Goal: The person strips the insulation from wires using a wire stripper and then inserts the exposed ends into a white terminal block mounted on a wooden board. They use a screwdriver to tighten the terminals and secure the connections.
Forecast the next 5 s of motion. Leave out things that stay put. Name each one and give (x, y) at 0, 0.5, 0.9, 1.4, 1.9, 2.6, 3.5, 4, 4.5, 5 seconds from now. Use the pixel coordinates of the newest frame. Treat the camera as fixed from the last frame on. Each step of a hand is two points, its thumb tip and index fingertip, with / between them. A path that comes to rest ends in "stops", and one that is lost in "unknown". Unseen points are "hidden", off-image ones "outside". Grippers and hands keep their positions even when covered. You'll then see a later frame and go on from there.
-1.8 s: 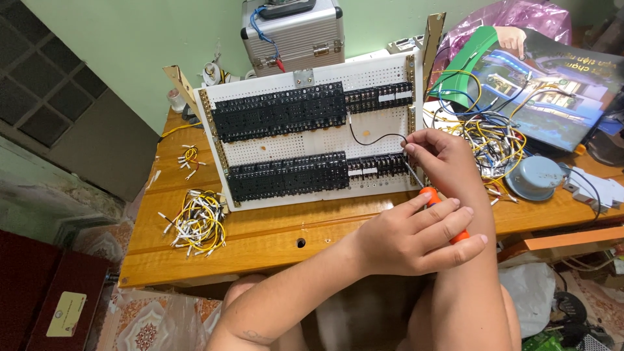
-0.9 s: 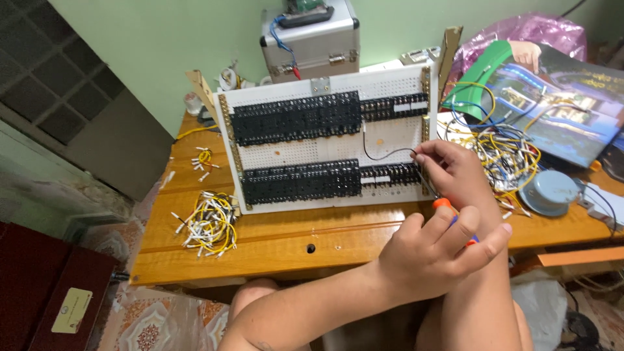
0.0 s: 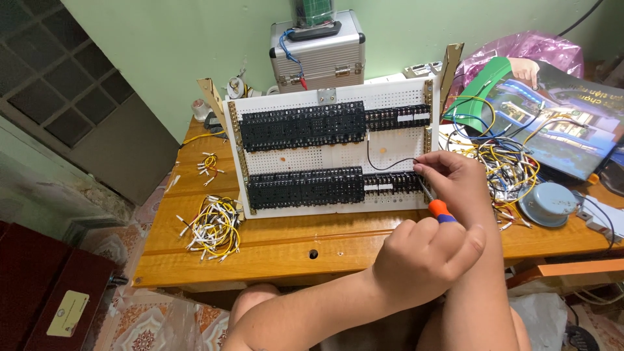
left hand: (452, 229)/(471, 235) (478, 232)/(498, 227) (488, 251)/(512, 227) (484, 258)/(519, 260) (478, 258)/(495, 261) (447, 223)/(477, 252) (485, 240)/(510, 230) (490, 248)/(503, 232) (484, 259)/(506, 254) (474, 249)/(505, 259)

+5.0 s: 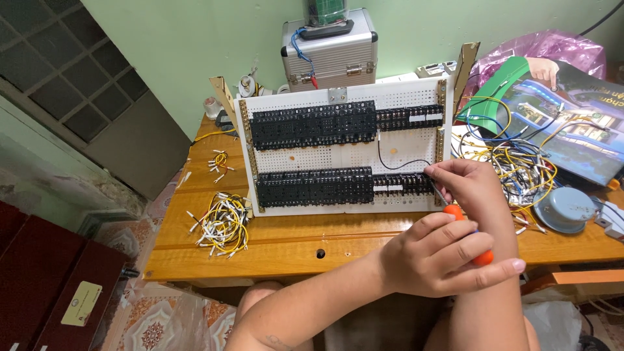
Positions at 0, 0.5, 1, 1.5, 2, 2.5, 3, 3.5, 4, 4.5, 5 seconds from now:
orange and blue screwdriver: (453, 211) (454, 214) (456, 216) (451, 212) (450, 214) (451, 214) (381, 260) (315, 281) (359, 275) (353, 280) (326, 278)
left hand: (487, 253)/(519, 264) (485, 254)/(523, 265) (486, 263)/(514, 254) (470, 245)/(518, 276) (481, 251)/(503, 269) (496, 266)/(535, 309) (443, 297)/(458, 302) (374, 254)/(368, 235) (394, 275)/(392, 273) (404, 302)/(406, 293) (368, 280)/(379, 267)
right hand: (427, 170)/(429, 176) (426, 170)/(428, 176) (427, 170)/(430, 176) (427, 170)/(428, 176) (428, 171)/(429, 172) (428, 170)/(429, 178) (427, 171)/(430, 175) (407, 165)/(405, 162) (245, 237)/(248, 231) (248, 218)/(249, 213) (247, 209)/(256, 210)

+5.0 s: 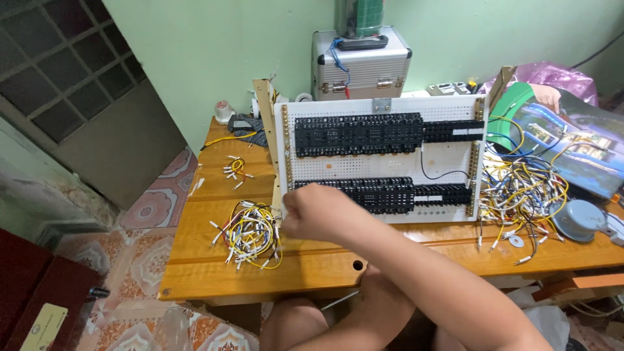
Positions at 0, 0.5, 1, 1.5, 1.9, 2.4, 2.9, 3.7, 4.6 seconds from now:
orange and blue screwdriver: (353, 293) (402, 274) (400, 279) (384, 279) (359, 278) (328, 279) (333, 281) (293, 287) (250, 288)
yellow wire with white ends: (281, 222) (464, 233) (448, 212) (434, 229) (418, 233) (395, 246) (396, 246) (400, 247) (400, 250)
left hand: (399, 295)/(406, 281) (445, 259)/(432, 225) (423, 257)/(435, 231) (413, 259)/(413, 251) (391, 259)/(390, 255) (358, 252)/(355, 248) (364, 258)/(360, 261) (318, 257)/(309, 247) (283, 261)/(275, 259)
right hand: (294, 222)/(305, 223) (455, 212)/(458, 217) (457, 191)/(459, 197) (435, 195)/(437, 203) (429, 204)/(430, 210) (421, 248)/(421, 245) (423, 243)/(424, 244) (424, 246)/(420, 239) (426, 249)/(425, 233)

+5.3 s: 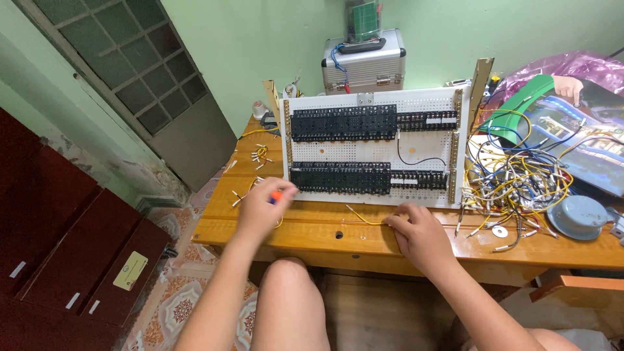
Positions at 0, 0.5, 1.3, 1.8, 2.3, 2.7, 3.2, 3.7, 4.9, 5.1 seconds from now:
orange and blue screwdriver: (261, 207) (305, 227) (234, 210) (287, 212) (392, 195) (415, 187) (368, 154) (378, 167) (433, 128) (450, 119)
yellow wire with white ends: (369, 222) (370, 225) (370, 225) (381, 224) stops
yellow wire with white ends: hidden hidden hidden (332, 175) (476, 162) (478, 182) (442, 141) (485, 143) (453, 181) (456, 181)
left hand: (291, 191)/(294, 191) (343, 224)/(345, 222) (260, 194)/(256, 196) (321, 196)/(321, 194) (436, 183)/(439, 178) (450, 186)/(445, 186) (402, 142)/(404, 145) (416, 161)/(428, 146) (443, 137)/(437, 121) (467, 118)/(463, 105)
right hand: (397, 226)/(389, 222) (397, 223)/(391, 222) (395, 225)/(389, 218) (382, 234)/(376, 214) (528, 139)/(522, 133) (542, 127)/(515, 131) (484, 142)/(499, 102) (521, 124)/(539, 107) (451, 139)/(469, 128) (453, 138)/(472, 131)

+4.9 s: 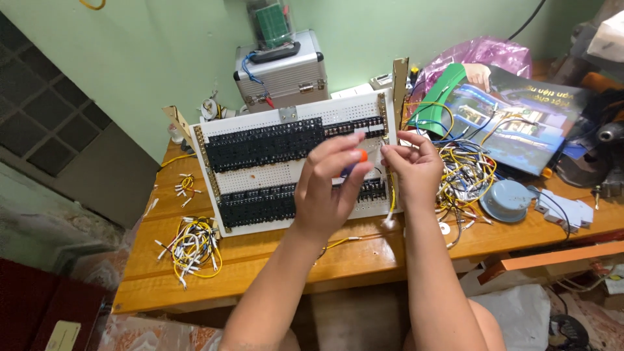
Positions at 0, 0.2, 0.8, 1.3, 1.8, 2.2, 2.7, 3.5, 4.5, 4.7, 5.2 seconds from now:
orange and blue screwdriver: (357, 159) (373, 143) hidden hidden hidden hidden hidden hidden hidden hidden (371, 161)
yellow wire with white ends: (393, 190) (395, 191) (389, 193) (384, 200) (384, 202) (385, 200) (385, 198) (379, 202) (383, 198) (383, 197) (384, 176)
left hand: (370, 166)/(360, 152) (391, 140)/(384, 127) (409, 146)/(418, 130) (426, 145)/(432, 119) (414, 135)/(434, 98) (412, 130)/(423, 98) (421, 125)/(416, 112) (405, 145)/(446, 80) (403, 137)/(456, 93) (408, 140)/(460, 108) (371, 173)/(355, 153)
right hand: (383, 147)/(398, 133) (384, 146)/(401, 136) (384, 145)/(399, 138) (400, 142)/(397, 146) (393, 138)/(397, 139) (384, 141)/(399, 138) (381, 141)/(398, 136) (390, 140)/(393, 139) (372, 145)/(379, 145) (369, 148)/(376, 143) (374, 165)/(378, 150)

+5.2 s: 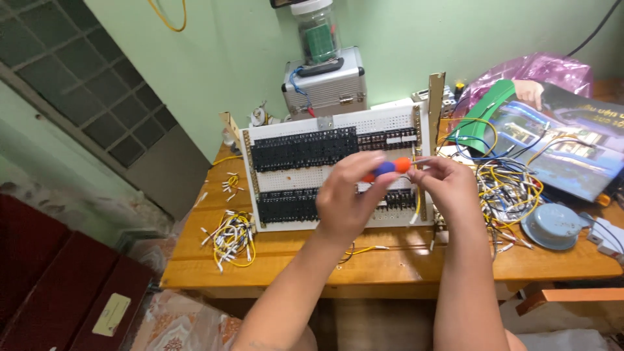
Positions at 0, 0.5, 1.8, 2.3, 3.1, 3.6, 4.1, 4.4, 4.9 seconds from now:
orange and blue screwdriver: (400, 166) (336, 170) (343, 201) (347, 204) (341, 197) (341, 198) (352, 205) stops
yellow wire with white ends: (417, 185) (411, 186) (393, 165) stops
left hand: (399, 177)/(384, 157) (310, 165)/(303, 155) (360, 200)/(354, 181) (364, 206)/(365, 184) (356, 209)/(367, 194) (356, 210)/(367, 196) (363, 216)/(374, 216) (361, 220)/(367, 191) (357, 211)/(367, 185)
right hand: (408, 174)/(413, 160) (405, 219)/(405, 208) (369, 183)/(371, 177) (372, 184)/(370, 177) (369, 184)/(367, 169) (366, 186)/(366, 170) (365, 188)/(366, 176) (367, 188)/(365, 169) (368, 185)/(365, 169)

